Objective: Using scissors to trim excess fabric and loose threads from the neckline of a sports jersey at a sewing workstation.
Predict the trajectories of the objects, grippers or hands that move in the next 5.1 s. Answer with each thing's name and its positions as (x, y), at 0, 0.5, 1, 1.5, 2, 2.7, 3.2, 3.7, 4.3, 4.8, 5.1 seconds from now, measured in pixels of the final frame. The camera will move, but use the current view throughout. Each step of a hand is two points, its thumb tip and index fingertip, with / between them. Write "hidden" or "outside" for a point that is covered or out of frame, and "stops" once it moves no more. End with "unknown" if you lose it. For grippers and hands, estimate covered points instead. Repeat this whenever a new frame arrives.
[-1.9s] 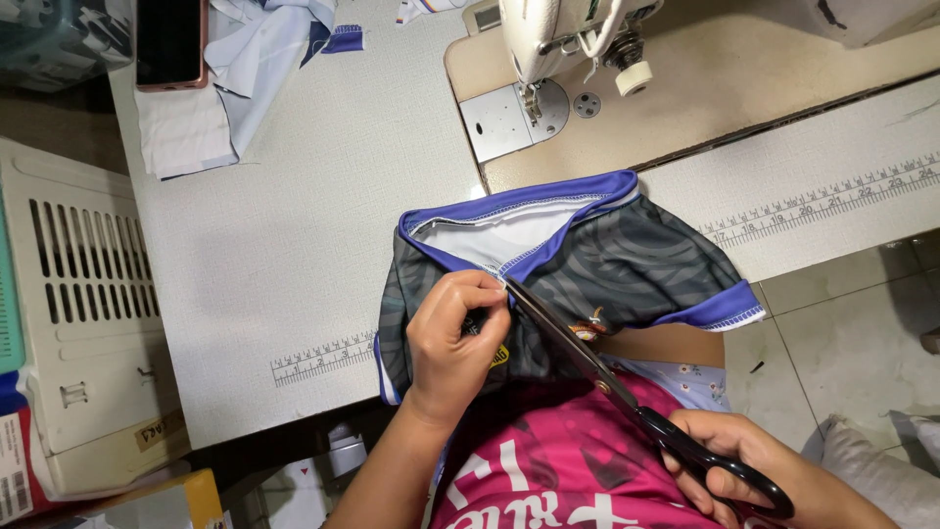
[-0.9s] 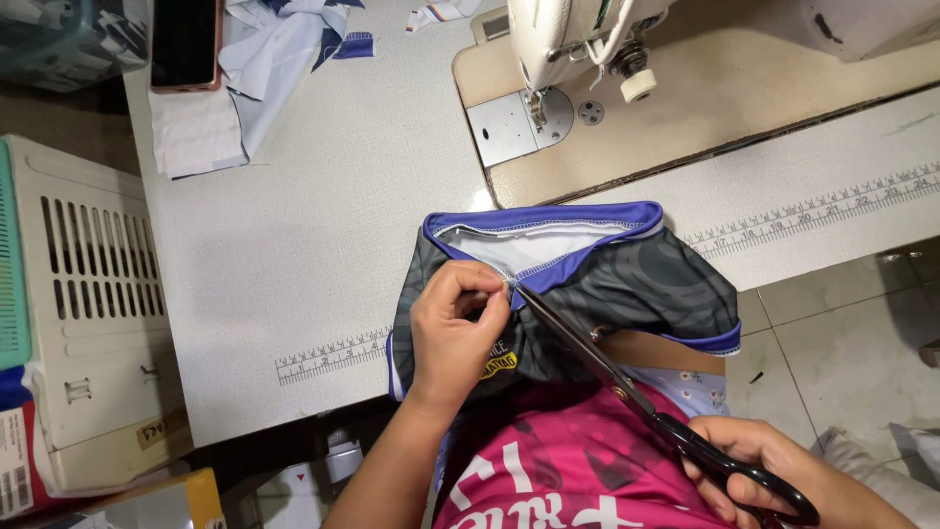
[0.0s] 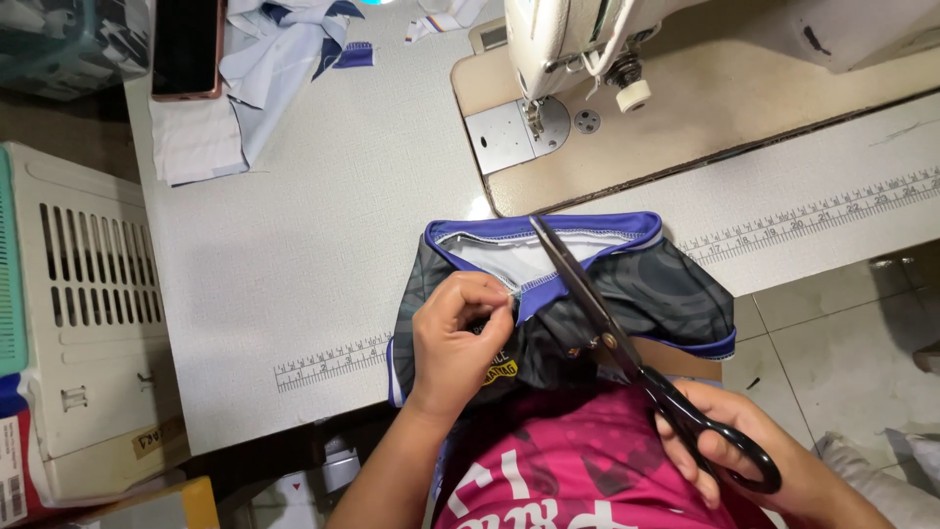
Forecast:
black tailor's scissors: (634, 367) (656, 393) (790, 158) (772, 102) (772, 102) (772, 102) (772, 102) (767, 103) (675, 407) (603, 420) (605, 420)
dark gray sports jersey with blue trim: (555, 312) (547, 313) (545, 314) (530, 331) (535, 313) (531, 325) (530, 326) (542, 320) (525, 317) (518, 324) (518, 327)
left hand: (506, 302)/(503, 307) (504, 289)/(497, 289) (505, 291)/(506, 286) (515, 299)/(518, 296) (497, 284)/(505, 288) (497, 278)/(499, 284) (490, 271)/(494, 276) (518, 294)/(511, 286) (492, 277)/(491, 285) stops
right hand: (707, 440)/(662, 442) (728, 470)/(700, 463) (785, 244)/(829, 217) (572, 299)/(560, 250) (553, 249)/(554, 265) (527, 291)/(536, 287) (526, 294)/(532, 287) (786, 178)/(815, 135) (758, 478)/(691, 437) (721, 480)/(655, 479) (718, 481)/(648, 479)

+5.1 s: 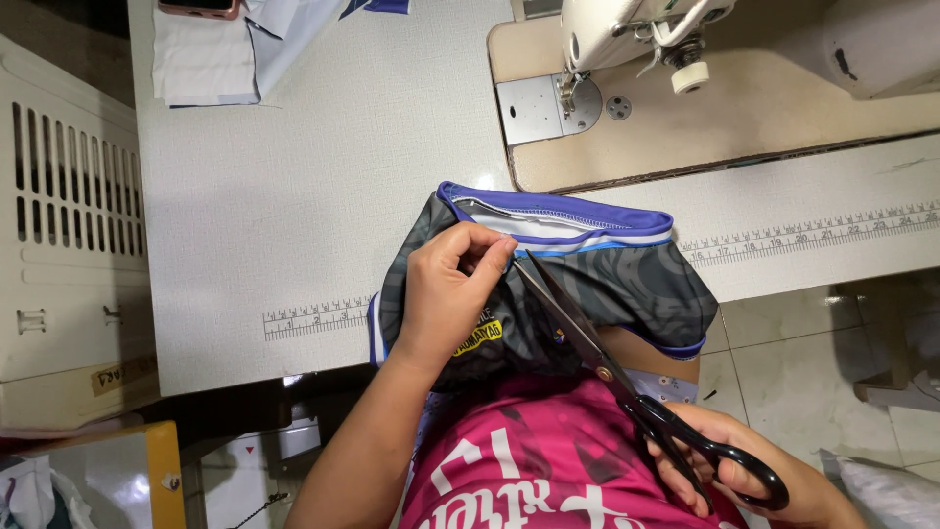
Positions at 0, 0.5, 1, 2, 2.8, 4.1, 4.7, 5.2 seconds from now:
black tailor's scissors: (623, 391) (609, 383) (636, 328) (818, 141) stops
dark gray sports jersey with blue trim: (532, 297) (536, 295) (545, 297) (525, 313) (524, 321) (547, 327) (554, 330) (578, 317)
left hand: (510, 243)/(506, 253) (516, 250)/(509, 253) (507, 247)/(515, 248) (499, 262)/(498, 265) (502, 319)/(498, 302) (534, 305)/(526, 300) (546, 316)/(547, 308) (563, 333)/(551, 325)
right hand: (722, 459)/(639, 459) (698, 465)/(631, 450) (696, 417)/(666, 367) (561, 266)/(555, 247) (555, 328)/(552, 292) (570, 313)/(566, 308) (587, 300)/(582, 305) (599, 285)/(594, 282)

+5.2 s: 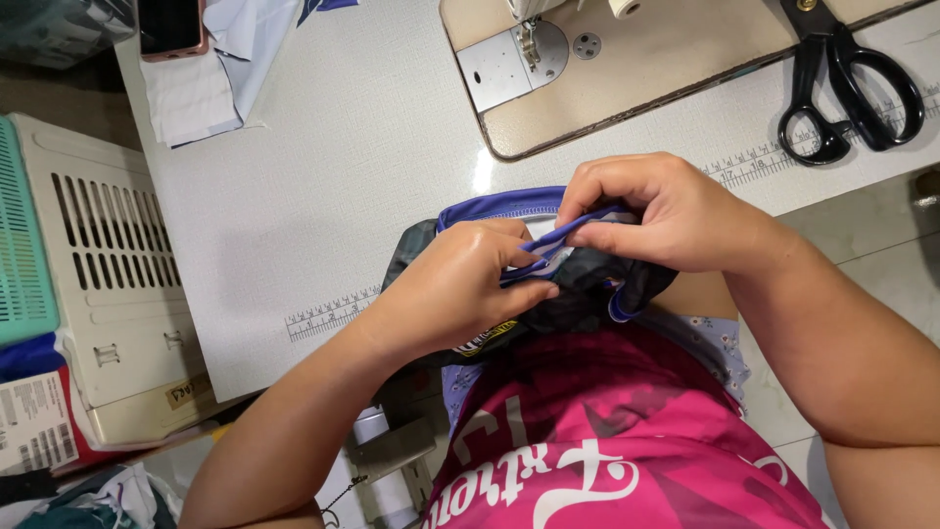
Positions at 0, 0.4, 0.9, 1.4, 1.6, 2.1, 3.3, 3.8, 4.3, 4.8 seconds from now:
dark gray sports jersey with blue trim: (558, 272) (561, 272) (559, 282) (562, 284) (565, 283) (448, 279) (424, 266) (397, 250) (412, 102) (405, 121)
left hand: (546, 291)/(535, 284) (550, 299)/(541, 298) (553, 302)/(541, 278) (576, 297)/(561, 263) (571, 284)/(563, 280) (294, 234)/(296, 249) (505, 147)/(488, 80) (294, 320)/(266, 296) (238, 91)/(237, 27) (522, 164)/(490, 76)
right hand: (573, 235)/(566, 233) (566, 228)/(556, 218) (570, 245)/(560, 257) (578, 249)/(559, 223) (577, 253)/(560, 217) (547, 275)/(522, 269) (621, 206)/(613, 158) (623, 195)/(611, 142) (649, 221)/(638, 179) (619, 110)/(615, 91)

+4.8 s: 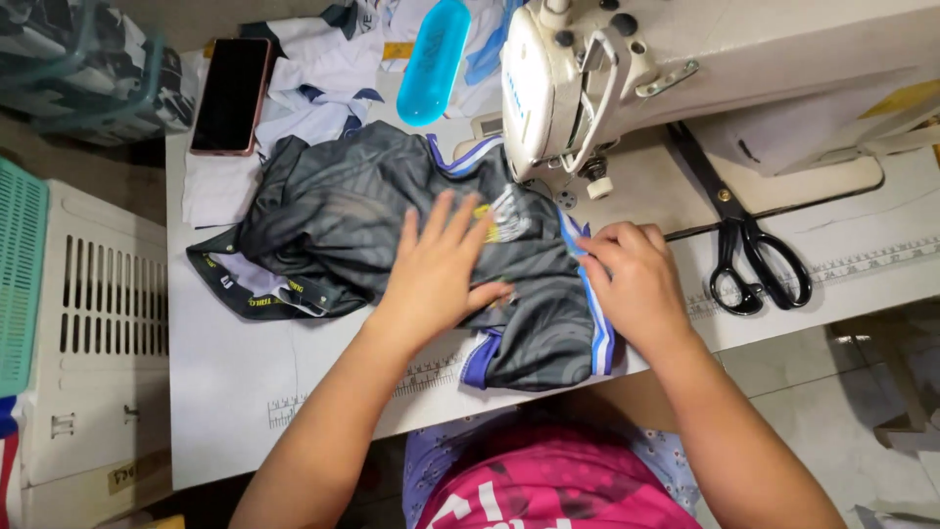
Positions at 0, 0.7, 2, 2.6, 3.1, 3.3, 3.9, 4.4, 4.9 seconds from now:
black tailor's scissors: (731, 212) (731, 212) (731, 212) (731, 212) (731, 212) (728, 217) (710, 306) (628, 398) (604, 374)
dark gray sports jersey with blue trim: (411, 242) (405, 248) (393, 257) stops
left hand: (505, 290)/(485, 219) (541, 310)/(526, 228) (541, 314)/(523, 230) (544, 314)/(524, 225) (550, 294)/(539, 244) (551, 296)/(536, 285) (532, 267)/(526, 271) (524, 260)/(521, 267) (533, 267)/(530, 276)
right hand: (584, 256)/(581, 241) (564, 248)/(565, 246) (569, 276)/(564, 259) (701, 235)/(699, 236) (652, 249)/(640, 240) (751, 281)/(770, 253) (752, 394)/(725, 370) (744, 478)/(648, 473) (711, 430)/(630, 449)

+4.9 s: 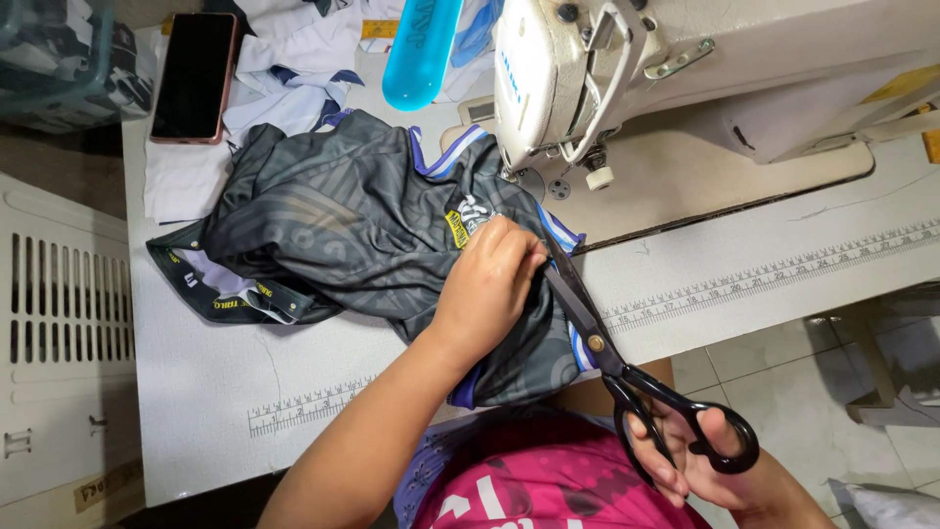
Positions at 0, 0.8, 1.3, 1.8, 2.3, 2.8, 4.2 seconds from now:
black tailor's scissors: (608, 360) (645, 341) (732, 219) (728, 205) stops
dark gray sports jersey with blue trim: (382, 242) (387, 235) (394, 248) stops
left hand: (535, 251)/(533, 261) (515, 292)/(513, 304) (506, 475)/(510, 465) (513, 270)/(517, 221) (524, 283)/(515, 269) (530, 316)/(531, 312) (477, 294)/(476, 277)
right hand: (719, 414)/(633, 434) (746, 403)/(666, 412) (735, 291)/(770, 262) (566, 322)/(576, 314) (571, 306)/(574, 297) (579, 278)/(581, 270) (569, 319)/(571, 265)

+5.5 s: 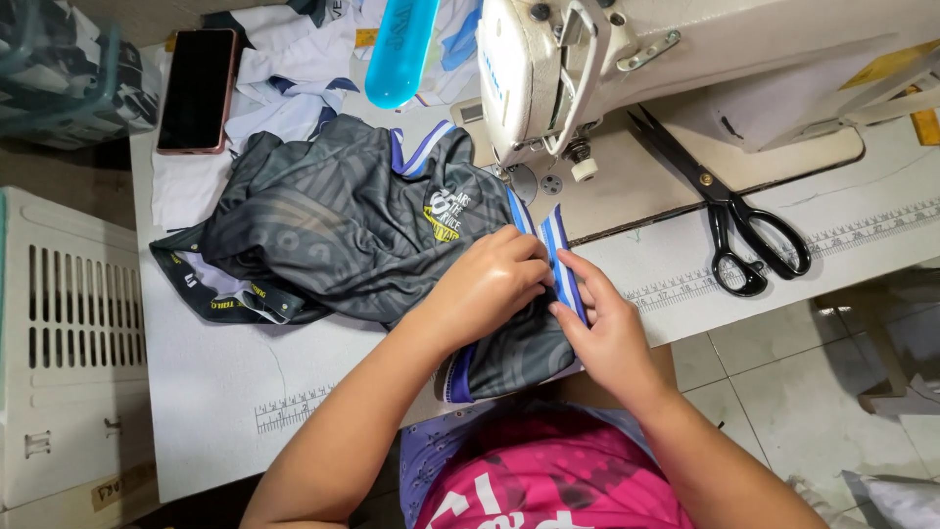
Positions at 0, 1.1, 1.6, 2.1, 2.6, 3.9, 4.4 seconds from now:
dark gray sports jersey with blue trim: (382, 242) (370, 243) (360, 246) (364, 243) (403, 262) (375, 241) (378, 248)
left hand: (541, 291)/(533, 282) (510, 259)/(504, 259) (444, 213)/(441, 215) (431, 204)/(430, 197) (370, 191)/(362, 183) unknown
right hand: (559, 308)/(561, 253) (557, 312)/(562, 254) (553, 316)/(561, 257) (552, 315)/(556, 261) (556, 310)/(556, 259) (554, 262)/(541, 245) (541, 249)/(538, 254)

